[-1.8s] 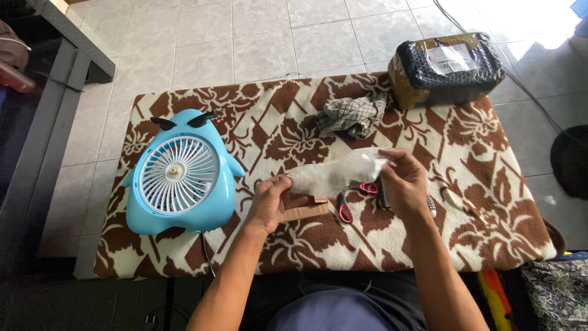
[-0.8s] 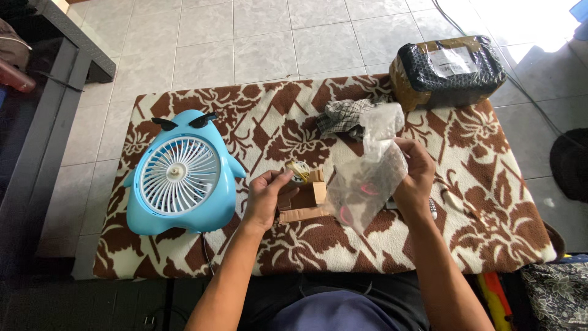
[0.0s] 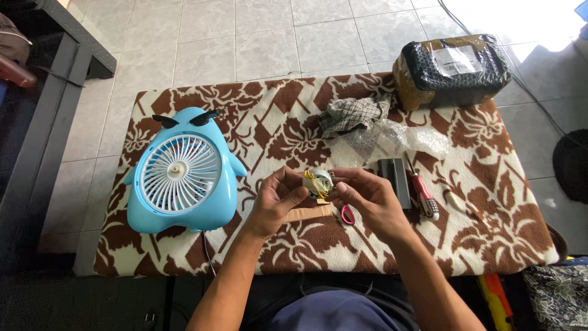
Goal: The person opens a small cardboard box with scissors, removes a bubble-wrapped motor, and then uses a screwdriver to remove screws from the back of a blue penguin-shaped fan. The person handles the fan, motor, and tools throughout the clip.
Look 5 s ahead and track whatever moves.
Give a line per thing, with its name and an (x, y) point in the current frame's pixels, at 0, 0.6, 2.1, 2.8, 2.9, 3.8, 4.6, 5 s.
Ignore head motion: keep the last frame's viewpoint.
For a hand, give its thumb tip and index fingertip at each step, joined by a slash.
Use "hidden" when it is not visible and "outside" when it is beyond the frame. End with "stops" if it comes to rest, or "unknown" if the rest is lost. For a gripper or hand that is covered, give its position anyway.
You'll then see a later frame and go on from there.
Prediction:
round motor with yellow wires: (318, 182) (325, 188) (329, 186) (331, 185) (331, 184) (327, 191) stops
strip of masking tape: (318, 175) (318, 192) hidden hidden hidden hidden (318, 189) (318, 189)
left hand: (306, 191)/(306, 185) (323, 207)/(315, 186) (326, 207)/(324, 200) (324, 206)/(326, 199) (325, 206)/(327, 201) (320, 206)/(313, 204) (309, 183)/(302, 184) (307, 183)/(301, 183)
right hand: (340, 188)/(330, 174) (334, 193)/(328, 175) (336, 205)/(331, 166) (337, 205)/(335, 167) (337, 205)/(336, 169) (334, 209)/(325, 173) (329, 198)/(327, 182) (330, 194)/(326, 182)

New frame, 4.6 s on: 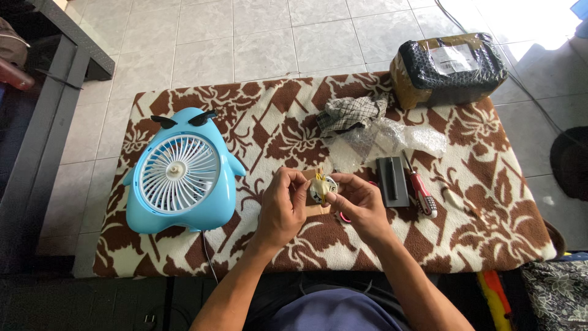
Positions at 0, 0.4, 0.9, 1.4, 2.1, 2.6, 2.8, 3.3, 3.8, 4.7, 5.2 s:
round motor with yellow wires: (322, 188) (322, 189) (322, 187) (325, 186) (313, 183) (312, 183) (312, 183) stops
strip of masking tape: (318, 188) (318, 188) (315, 186) (323, 183) (316, 181) (326, 178) (328, 176) (336, 179) (344, 175) stops
left hand: (309, 182)/(302, 182) (307, 182)/(301, 182) (308, 187)/(302, 188) (302, 187)/(302, 181) (326, 194)/(309, 179) (317, 192)/(308, 181) (318, 195)/(313, 178) (320, 198)/(318, 180) (316, 197)/(318, 183) (316, 198)/(318, 175) (321, 193)/(319, 175)
right hand: (329, 196)/(327, 181) (329, 193)/(325, 181) (325, 192)/(324, 179) (337, 190)/(337, 176) (324, 200)/(332, 178) (329, 179)/(329, 179) (336, 178)/(333, 178) (346, 180)/(342, 179) (357, 171)/(350, 172) (362, 170)/(349, 169) (338, 185)/(342, 174)

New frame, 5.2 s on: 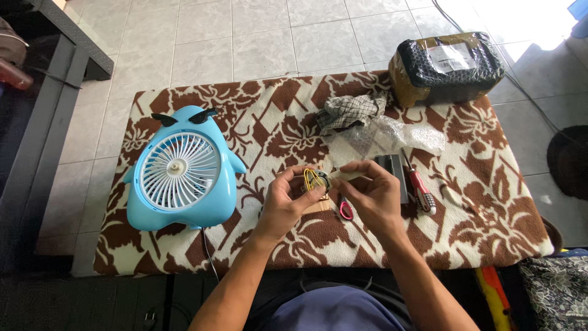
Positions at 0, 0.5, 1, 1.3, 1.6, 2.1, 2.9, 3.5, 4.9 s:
round motor with yellow wires: (317, 180) (314, 180) (312, 181) (311, 180) (292, 173) (319, 174) (367, 184) (374, 191) (365, 179)
strip of masking tape: (346, 175) (343, 178) (341, 178) (342, 177) (381, 160) (411, 180) (450, 187) (441, 192) (441, 192)
left hand: (322, 190)/(319, 172) (319, 185)/(317, 174) (314, 185)/(316, 174) (312, 186)/(314, 173) (291, 177)/(294, 165) (329, 187)/(319, 156) (363, 190)/(361, 182) (364, 197)/(372, 192) (361, 187)/(362, 174)
right hand: (338, 182)/(342, 171) (342, 181)/(344, 172) (346, 178)/(347, 167) (349, 178)/(350, 165) (392, 163)/(396, 149) (397, 182)/(400, 181) (454, 182)/(453, 182) (451, 173)/(457, 162) (377, 191)/(368, 169)

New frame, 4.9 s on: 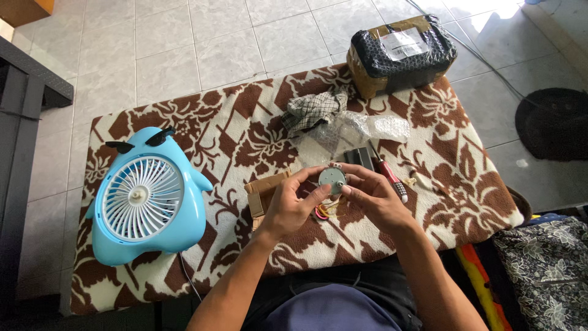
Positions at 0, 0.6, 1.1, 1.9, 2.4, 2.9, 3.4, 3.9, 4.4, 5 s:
clear bubble wrap sheet: (350, 132) (350, 132) (350, 132) (350, 132) (350, 132) (350, 132) (350, 132) (350, 132) (350, 132) (339, 113)
round motor with yellow wires: (332, 180) (322, 187) (321, 181) (353, 183) (391, 159) (408, 155) (365, 157) (258, 141) (257, 153) (257, 153)
left hand: (327, 189)/(328, 175) (308, 181)/(325, 180) (320, 183)/(316, 175) (346, 199)/(345, 190) (321, 189)/(321, 189) (289, 173)/(287, 169) (273, 138)/(276, 133) (233, 164)/(222, 145) (257, 179)/(246, 165) (275, 175)/(274, 166)
right hand: (344, 190)/(335, 169) (340, 185)/(336, 182) (328, 203)/(326, 169) (356, 197)/(348, 166) (403, 169)/(391, 138) (393, 161)/(402, 138) (358, 169)/(369, 143) (258, 155)/(258, 131) (282, 143)/(284, 118) (379, 108)/(379, 103)

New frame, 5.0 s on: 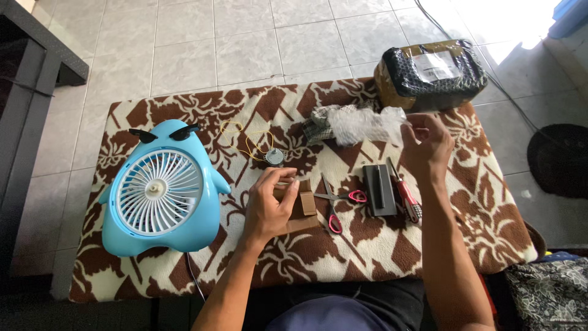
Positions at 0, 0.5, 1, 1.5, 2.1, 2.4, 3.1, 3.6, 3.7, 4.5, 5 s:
clear bubble wrap sheet: (364, 125) (329, 171) (323, 185) (309, 177) (316, 181) (306, 183) (302, 186) (295, 193) (297, 191) (293, 202) (290, 207)
small cardboard box: (298, 208) (298, 208) (298, 208) (298, 208) (298, 208) (298, 208) (298, 208) (298, 208) (298, 208) (285, 212) (290, 209)
left hand: (295, 182)/(293, 172) (331, 197)/(337, 187) (316, 192)/(315, 183) (307, 183)/(272, 168) (314, 200)/(317, 187) (295, 189)/(297, 183) (308, 202)/(307, 188) (298, 199)/(296, 192) (300, 197)/(290, 184) (282, 212)/(275, 193) (296, 235)/(277, 192)
right hand: (405, 125)/(406, 120) (341, 202)/(346, 193) (334, 196)/(338, 183) (336, 196)/(329, 184) (326, 204)/(323, 196) (317, 201)/(327, 186) (312, 200)/(313, 191) (308, 199)/(310, 187) (310, 199)/(310, 182) (297, 205)/(298, 203) (296, 215)/(307, 220)

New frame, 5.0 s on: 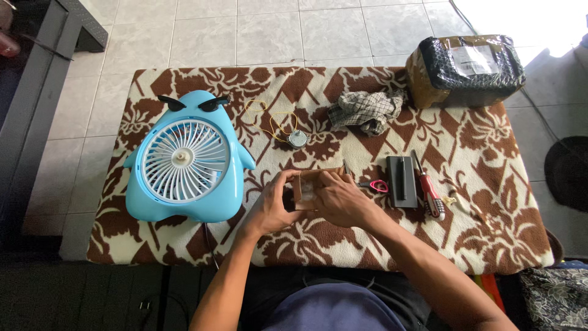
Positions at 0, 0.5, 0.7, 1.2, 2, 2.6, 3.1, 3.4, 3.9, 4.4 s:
clear bubble wrap sheet: (308, 190) (319, 186) (319, 186) hidden hidden hidden hidden hidden hidden hidden
small cardboard box: (312, 189) (319, 188) (320, 191) (322, 193) (416, 190) (504, 194) (496, 118) (503, 127) stops
checkered cloth rag: (367, 110) (367, 110) (367, 110) (367, 110) (367, 110) (367, 110) (367, 110) (367, 110) (367, 110) (409, 126)
left hand: (314, 217)/(297, 173) (307, 200)/(304, 197) (307, 197)/(294, 189) (314, 210)/(313, 192) (372, 198)/(374, 168) (416, 213)/(423, 189) (376, 171)/(377, 156) (363, 168)/(361, 154) (306, 184)/(303, 172) (265, 218)/(267, 203)
right hand: (314, 198)/(324, 204) (334, 202)/(343, 189) (338, 187)/(351, 178) (332, 212)/(333, 189) (412, 215)/(434, 196) (484, 211)/(522, 211) (481, 137)/(512, 128) (480, 139)/(538, 127) (364, 130)/(382, 91) (427, 139)/(430, 129)

